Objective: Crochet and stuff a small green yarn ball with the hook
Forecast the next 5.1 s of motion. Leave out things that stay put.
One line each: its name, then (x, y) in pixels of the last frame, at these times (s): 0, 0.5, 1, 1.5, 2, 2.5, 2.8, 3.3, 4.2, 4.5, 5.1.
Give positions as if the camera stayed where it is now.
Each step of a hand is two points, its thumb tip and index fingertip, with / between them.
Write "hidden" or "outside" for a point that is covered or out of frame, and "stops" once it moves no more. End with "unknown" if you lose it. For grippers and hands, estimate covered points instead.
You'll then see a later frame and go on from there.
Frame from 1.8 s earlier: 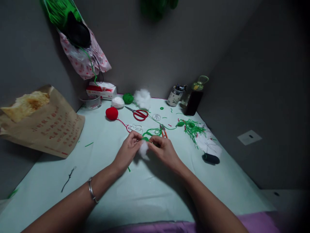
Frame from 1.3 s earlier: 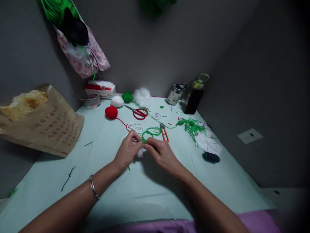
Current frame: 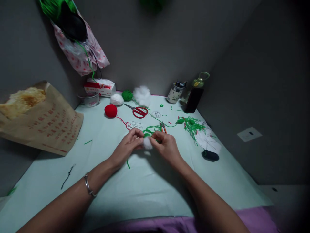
small green crocheted ball: (146, 135) (142, 138) (146, 137) (141, 138) (141, 137) (142, 140) (143, 139) (143, 140) (143, 140) (147, 142) (146, 140)
small tuft of white stuffing: (147, 143) (141, 147) (144, 143) (141, 145) (142, 144) (141, 144) (140, 145) (143, 147) (141, 145) (144, 142) (144, 142)
right hand: (149, 138)/(154, 144) (146, 145)/(146, 151) (147, 140)/(151, 145) (144, 143)/(143, 149) (145, 141)/(147, 146) (145, 144)/(144, 150) (145, 143)/(146, 147) (145, 143)/(146, 150) (144, 143)/(148, 147) (147, 139)/(152, 146) (145, 141)/(152, 147)

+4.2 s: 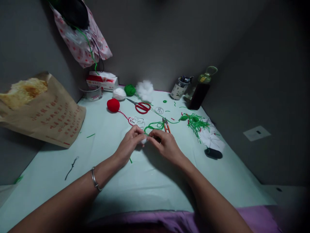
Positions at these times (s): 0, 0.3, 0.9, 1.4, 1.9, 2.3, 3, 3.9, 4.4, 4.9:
small green crocheted ball: (146, 135) (150, 137) (149, 135) (146, 135) (148, 134) (144, 133) (142, 130) (146, 131) stops
left hand: (148, 135)/(144, 136) (151, 136)/(147, 135) (149, 133)/(146, 133) (149, 138)/(144, 136) (150, 136)/(149, 132) (148, 135)/(144, 132) (148, 133)/(142, 129) (150, 136)/(146, 129) (148, 135)/(143, 132) (150, 136)/(145, 133)
right hand: (148, 138)/(151, 143) (150, 135)/(155, 142) (148, 136)/(155, 143) (147, 140)/(148, 148) (147, 136)/(155, 143) (148, 138)/(150, 145) (159, 127)/(161, 130) (147, 134)/(154, 143) (148, 140)/(146, 146) (148, 136)/(151, 144)

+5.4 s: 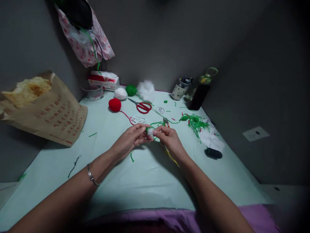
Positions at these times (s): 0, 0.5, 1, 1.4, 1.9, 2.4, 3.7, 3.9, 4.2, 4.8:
small green crocheted ball: (149, 130) (143, 132) (146, 131) (142, 131) (134, 118) (145, 128) (143, 128) (133, 122) (145, 130) (149, 131)
yellow crochet hook: (171, 157) hidden hidden hidden hidden (168, 146) (164, 150) (159, 182) (162, 133) (161, 133)
left hand: (148, 128)/(150, 129) (149, 135)/(146, 131) (150, 132)/(147, 130) (146, 130)/(141, 127) (139, 121)/(137, 114) (148, 131)/(147, 123) (147, 132)/(145, 126) (139, 123)/(137, 120) (150, 133)/(148, 128) (152, 132)/(151, 128)
right hand: (152, 130)/(154, 136) (144, 138)/(146, 144) (148, 133)/(153, 142) (146, 136)/(143, 139) (166, 152)/(167, 155) (158, 134)/(154, 136) (150, 134)/(147, 141) (147, 181)/(144, 194) (153, 129)/(155, 134) (153, 130)/(155, 135)

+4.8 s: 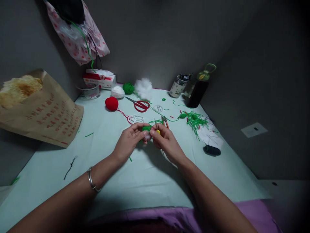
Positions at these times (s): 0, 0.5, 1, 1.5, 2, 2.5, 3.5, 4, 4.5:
small green crocheted ball: (146, 129) (142, 130) (144, 131) (145, 133) (143, 130) (132, 118) (146, 131) (145, 133) (149, 131)
yellow crochet hook: (158, 132) (158, 144) (163, 148) (162, 149) (161, 151) (156, 167) (161, 164) stops
left hand: (149, 131)/(149, 127) (147, 133)/(142, 129) (147, 135)/(146, 130) (145, 133)/(146, 132) (141, 132)/(148, 127) (133, 119)/(134, 116) (150, 133)/(144, 129) (148, 134)/(142, 131) (149, 132)/(144, 131)
right hand: (150, 129)/(153, 134) (149, 137)/(142, 144) (151, 136)/(148, 143) (144, 143)/(146, 149) (148, 139)/(146, 148) (146, 169)/(141, 169) (146, 133)/(153, 143) (148, 138)/(150, 144) (150, 133)/(156, 141)

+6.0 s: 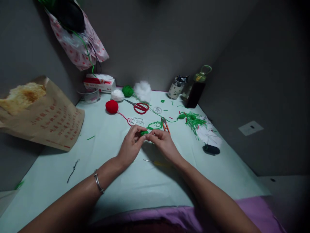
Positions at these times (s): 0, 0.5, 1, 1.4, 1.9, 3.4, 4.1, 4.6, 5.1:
small green crocheted ball: (144, 133) (143, 135) (146, 138) (149, 137) (150, 138) (136, 124) (144, 135) (143, 130) (141, 129)
yellow crochet hook: (162, 164) (162, 164) (162, 164) (162, 164) (162, 164) (162, 164) (162, 164) (162, 164) (168, 148)
left hand: (148, 137)/(147, 132) (146, 137)/(144, 134) (147, 131)/(144, 136) (149, 141)/(152, 136) (151, 143)/(152, 140) (140, 125)/(137, 123) (146, 134)/(146, 136) (144, 128)/(145, 129) (143, 125)/(144, 128)
right hand: (147, 133)/(152, 141) (144, 143)/(145, 147) (147, 134)/(152, 140) (153, 132)/(155, 138) (154, 132)/(155, 138) (187, 111)/(192, 108) (176, 117)/(172, 122) (160, 156)/(161, 149) (163, 138)/(161, 137)

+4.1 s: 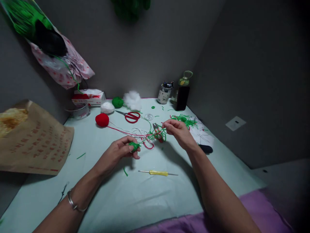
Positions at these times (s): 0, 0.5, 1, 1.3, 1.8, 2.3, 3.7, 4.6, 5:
small green crocheted ball: (134, 146) (132, 141) (130, 140) (132, 143) (133, 145) (135, 146) (136, 144) (132, 141) (137, 145)
yellow crochet hook: (158, 173) (158, 173) (158, 156) (159, 130) (159, 129) (158, 131) (153, 134) (150, 132) (147, 137)
left hand: (136, 145)/(137, 146) (133, 139)/(135, 139) (131, 136)/(133, 139) (134, 139)/(134, 142) (135, 141)/(136, 142) (136, 141)/(137, 143) (141, 145)/(136, 143) (134, 136)/(132, 140) (138, 139)/(134, 141)
right hand: (163, 124)/(161, 129) (153, 165)/(154, 157) (152, 147)/(150, 145) (166, 125)/(159, 124) (165, 124)/(160, 125) (164, 124)/(158, 126) (162, 130)/(157, 133) (165, 125)/(158, 126) (155, 136)/(149, 134)

